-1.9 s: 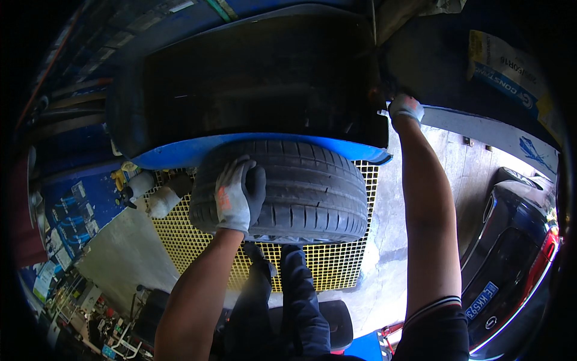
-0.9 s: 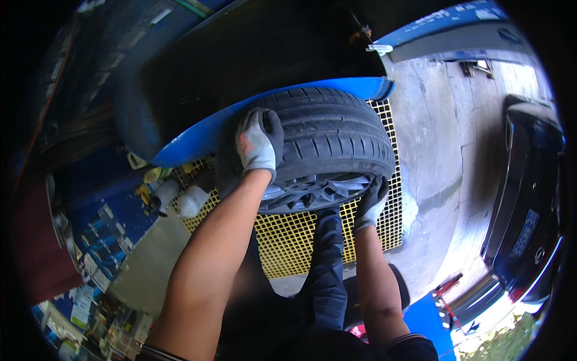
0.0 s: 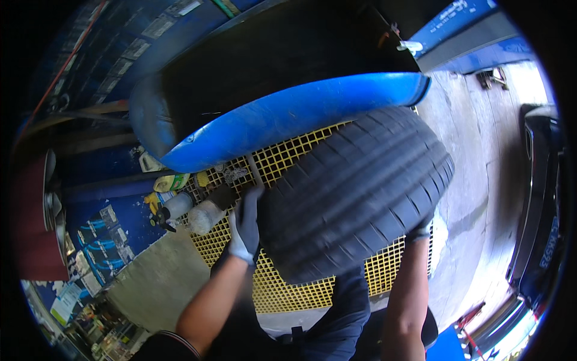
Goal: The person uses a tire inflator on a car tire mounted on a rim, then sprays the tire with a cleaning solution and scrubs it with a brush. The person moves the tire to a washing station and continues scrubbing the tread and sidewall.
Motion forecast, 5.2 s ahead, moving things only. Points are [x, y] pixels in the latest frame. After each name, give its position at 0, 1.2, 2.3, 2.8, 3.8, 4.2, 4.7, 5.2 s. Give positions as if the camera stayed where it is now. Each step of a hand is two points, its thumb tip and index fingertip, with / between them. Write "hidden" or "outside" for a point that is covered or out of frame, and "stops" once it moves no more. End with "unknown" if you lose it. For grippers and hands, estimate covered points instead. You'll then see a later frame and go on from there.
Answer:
black car tire on alloy rim: [353, 194] [277, 131] [227, 82] [226, 57] [221, 30] [238, 11] [252, 25] [258, 34]
left hand: [254, 201]/[258, 187] [295, 234]/[309, 232] [224, 169]/[242, 138] [262, 121]/[243, 108] [203, 61]/[221, 71] outside outside/[200, 4] [183, 14]/[185, 22]
right hand: [435, 194]/[421, 181] [273, 133]/[274, 87] [242, 34]/[247, 33] [207, 44]/[200, 31] [216, 12]/[213, 12] outside [318, 27]/[318, 50] [303, 25]/[315, 60]

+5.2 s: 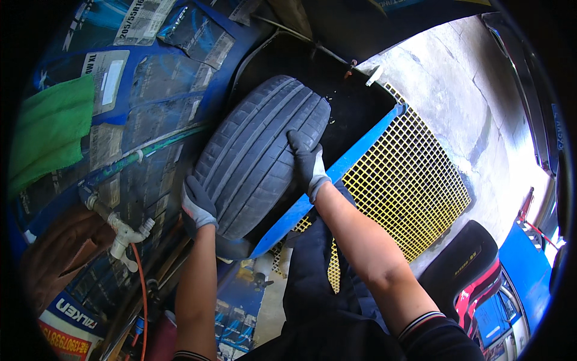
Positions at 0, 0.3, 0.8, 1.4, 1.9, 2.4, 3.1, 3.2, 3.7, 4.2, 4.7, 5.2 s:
black car tire on alloy rim: [260, 155] [260, 160] [268, 169] [271, 172] [265, 173] [265, 171] [267, 170] [267, 171] [269, 170] [264, 170] stops
left hand: [189, 177]/[188, 172] [190, 197]/[191, 190] [197, 198]/[201, 198] [216, 180]/[213, 165] [210, 206]/[200, 189] [201, 216]/[196, 199] [202, 216]/[198, 200] [203, 216]/[199, 200] [233, 198]/[210, 182] [214, 192]/[198, 180] [211, 211]/[197, 198] [193, 224]/[190, 216]
right hand: [290, 133]/[308, 137] [281, 155]/[308, 149] [271, 203]/[309, 178] [292, 189]/[305, 177] [296, 161]/[302, 156] [282, 180]/[298, 164] [283, 187]/[305, 165] [283, 187]/[304, 165] [282, 198]/[305, 172] [267, 204]/[290, 178] [302, 137]/[301, 140] [279, 189]/[301, 170]

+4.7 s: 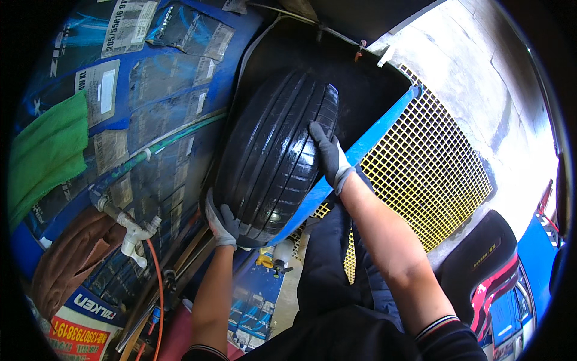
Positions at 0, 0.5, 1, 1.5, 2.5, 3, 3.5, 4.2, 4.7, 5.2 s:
left hand: [224, 202]/[210, 189] [208, 215]/[206, 206] [230, 159]/[213, 149] [234, 179]/[215, 165] [215, 215]/[202, 201] [229, 157]/[214, 146] [235, 178]/[221, 166] [226, 212]/[212, 195] [222, 217]/[210, 202] [215, 221]/[211, 211]
right hand: [312, 123]/[313, 127] [290, 179]/[313, 158] [263, 212]/[297, 177] [316, 132]/[319, 134] [286, 170]/[302, 156] [263, 217]/[290, 183] [299, 192]/[299, 178] [314, 144]/[311, 144] [301, 160]/[313, 150] [293, 182]/[312, 160]

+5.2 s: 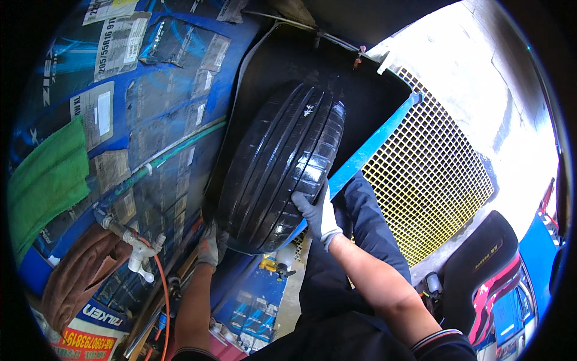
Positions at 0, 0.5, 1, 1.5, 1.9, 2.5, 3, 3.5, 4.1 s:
left hand: [217, 229]/[214, 219] [255, 159]/[234, 147] [249, 196]/[232, 181] [229, 213]/[213, 197] [226, 220]/[211, 203] [226, 232]/[214, 217] [247, 158]/[228, 148] [232, 196]/[216, 183] [225, 237]/[213, 224]
right hand: [293, 194]/[312, 171] [275, 231]/[304, 196] [332, 149]/[316, 155] [308, 169]/[303, 168] [297, 185]/[301, 175] [285, 213]/[300, 192] [266, 236]/[291, 205] [324, 143]/[308, 147] [289, 202]/[302, 181]

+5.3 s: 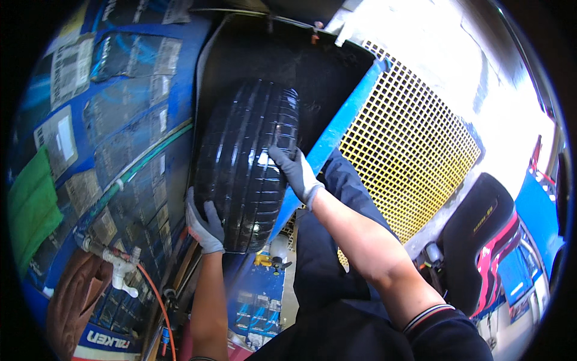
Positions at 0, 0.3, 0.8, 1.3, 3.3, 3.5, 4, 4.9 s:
black car tire on alloy rim: [246, 165] [235, 160] [224, 156] [232, 153] [260, 168] [256, 167] [237, 173] [229, 192]
left hand: [206, 201]/[191, 189] [189, 197]/[178, 186] [175, 212]/[171, 204] [182, 151]/[176, 147] [229, 189]/[206, 177] [226, 193]/[204, 181] [205, 219]/[188, 205] [221, 233]/[201, 221]
right hand: [271, 149]/[271, 145] [247, 146]/[270, 141] [223, 170]/[268, 147] [234, 226]/[264, 182] [286, 183]/[285, 176] [294, 151]/[282, 158] [267, 193]/[268, 184] [286, 203]/[295, 188]

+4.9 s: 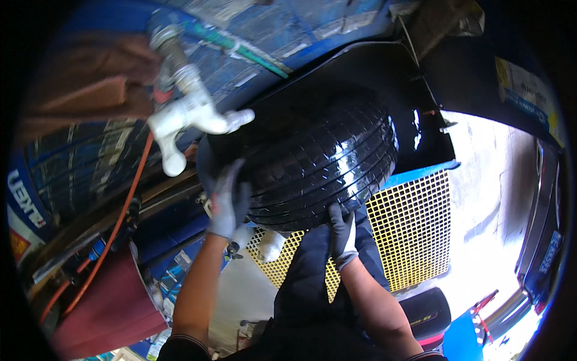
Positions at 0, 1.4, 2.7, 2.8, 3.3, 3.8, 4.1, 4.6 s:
black car tire on alloy rim: [307, 158] [309, 181] [260, 204] [271, 192] [287, 171] [295, 172] [272, 186] [269, 201]
yellow-bristled scrub brush: hidden [285, 253] [223, 236] [199, 214] [399, 82] [397, 86] [359, 139] [309, 160]
left hand: [254, 186]/[243, 159] [284, 249]/[277, 247] [242, 244]/[242, 235] [221, 230]/[219, 218] [275, 229]/[261, 221] [266, 238]/[258, 234] [269, 233]/[260, 233] [274, 228]/[263, 229]
right hand: [332, 205]/[338, 198] [308, 181]/[291, 157] [254, 226]/[245, 204] [246, 228]/[232, 205] [417, 108]/[416, 105] [408, 83]/[399, 83] [386, 138]/[372, 129] [329, 155]/[318, 143]

